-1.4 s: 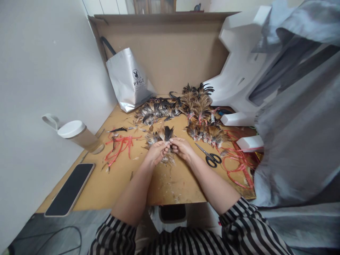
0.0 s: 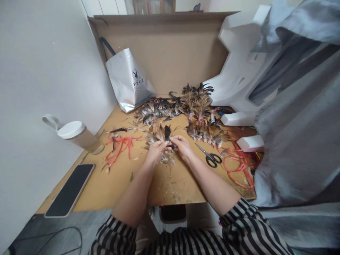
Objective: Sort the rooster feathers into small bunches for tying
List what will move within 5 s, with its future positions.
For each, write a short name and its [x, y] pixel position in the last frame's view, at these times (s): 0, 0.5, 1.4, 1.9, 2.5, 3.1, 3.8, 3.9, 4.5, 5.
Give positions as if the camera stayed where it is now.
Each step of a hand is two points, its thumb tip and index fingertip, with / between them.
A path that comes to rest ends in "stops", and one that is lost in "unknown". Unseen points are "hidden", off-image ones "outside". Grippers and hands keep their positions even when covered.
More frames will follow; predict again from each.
small bunch of brown and black rooster feathers: [164, 135] [165, 135] [160, 134] [157, 133] [159, 134] stops
right hand: [171, 138]/[173, 141] [170, 139]/[172, 141] [176, 135]/[177, 137] [178, 145]/[178, 147] [176, 138]/[178, 139] [171, 141]/[172, 142] stops

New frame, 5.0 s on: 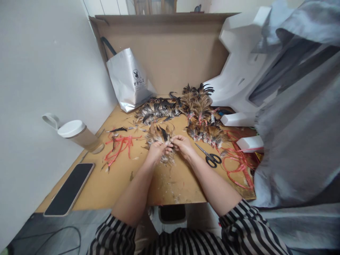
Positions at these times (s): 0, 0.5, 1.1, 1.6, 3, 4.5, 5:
small bunch of brown and black rooster feathers: [160, 135] [161, 135] [161, 135] [162, 136] [168, 137] [166, 135] [162, 133]
left hand: [170, 142]/[171, 145] [170, 143]/[169, 146] [171, 144]/[171, 147] [172, 146]/[173, 148] [176, 149]/[172, 153] [173, 145]/[172, 146] [171, 143]/[170, 146]

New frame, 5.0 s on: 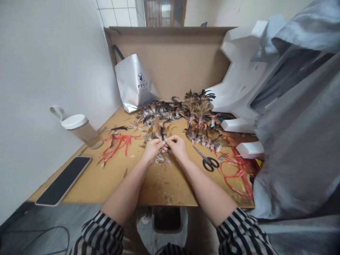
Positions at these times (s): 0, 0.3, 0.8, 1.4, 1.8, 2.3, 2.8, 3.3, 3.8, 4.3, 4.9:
small bunch of brown and black rooster feathers: [159, 132] [160, 132] [151, 133] [152, 134] [153, 134] [151, 134] [153, 134] [158, 136] [159, 136] [155, 133] [154, 134]
left hand: [168, 142]/[166, 145] [168, 142]/[167, 146] [160, 138]/[160, 138] [161, 138]/[161, 139] [162, 139]/[163, 140] [160, 138]/[161, 139] [162, 139]/[163, 140] [166, 143]/[167, 145] [166, 143]/[167, 145] [162, 139]/[163, 140] [161, 139]/[162, 140]
right hand: [166, 139]/[168, 142] [166, 138]/[169, 141] [172, 140]/[172, 142] [172, 144]/[172, 146] [172, 140]/[172, 141] [171, 152]/[172, 152] [171, 141]/[172, 143] [168, 141]/[168, 142] stops

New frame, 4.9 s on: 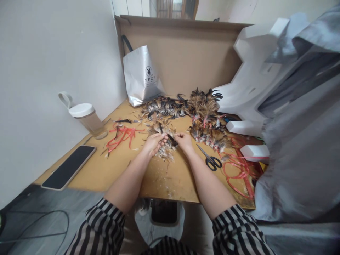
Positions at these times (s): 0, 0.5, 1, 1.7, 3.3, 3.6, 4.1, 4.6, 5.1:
small bunch of brown and black rooster feathers: [159, 129] [162, 130] [161, 130] [164, 131] [156, 128] [159, 128] [161, 128] [160, 128] [168, 129]
left hand: [165, 134]/[166, 135] [170, 138]/[171, 138] [167, 137]/[168, 136] [171, 138]/[171, 141] [162, 131]/[163, 133] [165, 134]/[166, 134] [168, 137]/[169, 137] [167, 136]/[168, 135] [173, 139]/[173, 141]

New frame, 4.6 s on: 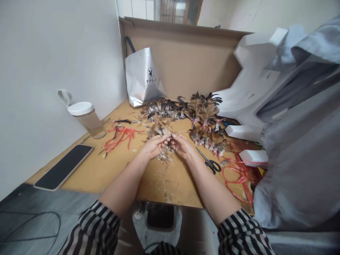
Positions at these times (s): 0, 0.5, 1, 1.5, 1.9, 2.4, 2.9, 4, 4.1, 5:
small bunch of brown and black rooster feathers: [160, 130] [168, 131] [162, 130] [165, 131] [165, 131] [165, 131] [158, 128] [156, 127] [154, 126] [160, 128]
left hand: [167, 138]/[168, 137] [173, 141]/[173, 143] [169, 138]/[171, 139] [171, 140]/[171, 143] [172, 140]/[171, 142] [172, 139]/[170, 142] [165, 134]/[166, 135] [161, 132]/[163, 131] [160, 131]/[161, 129] [166, 135]/[167, 136]
right hand: [173, 136]/[172, 137] [172, 137]/[174, 141] [172, 135]/[173, 139] [171, 136]/[173, 140] [171, 136]/[171, 139] [172, 135]/[172, 137] [183, 140]/[183, 142] [175, 137]/[174, 137] [170, 137]/[170, 139] [173, 135]/[172, 136]

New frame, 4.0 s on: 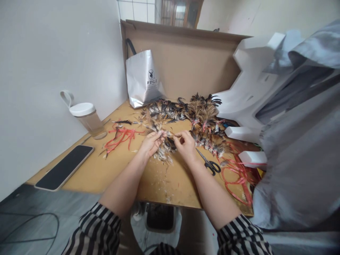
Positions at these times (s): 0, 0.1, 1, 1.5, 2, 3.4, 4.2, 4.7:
small bunch of brown and black rooster feathers: [157, 127] [155, 127] [161, 129] [165, 131] [158, 129] [162, 131] [167, 132] [169, 129]
left hand: [162, 133]/[163, 132] [160, 132]/[162, 130] [166, 136]/[168, 136] [172, 140]/[171, 143] [166, 135]/[166, 137] [168, 137]/[168, 140] [171, 140]/[171, 143] [173, 141]/[172, 146]
right hand: [175, 137]/[175, 137] [171, 138]/[170, 140] [174, 136]/[173, 137] [172, 138]/[172, 140] [179, 138]/[178, 140] [169, 138]/[170, 139] [172, 137]/[175, 141] [174, 137]/[174, 140]

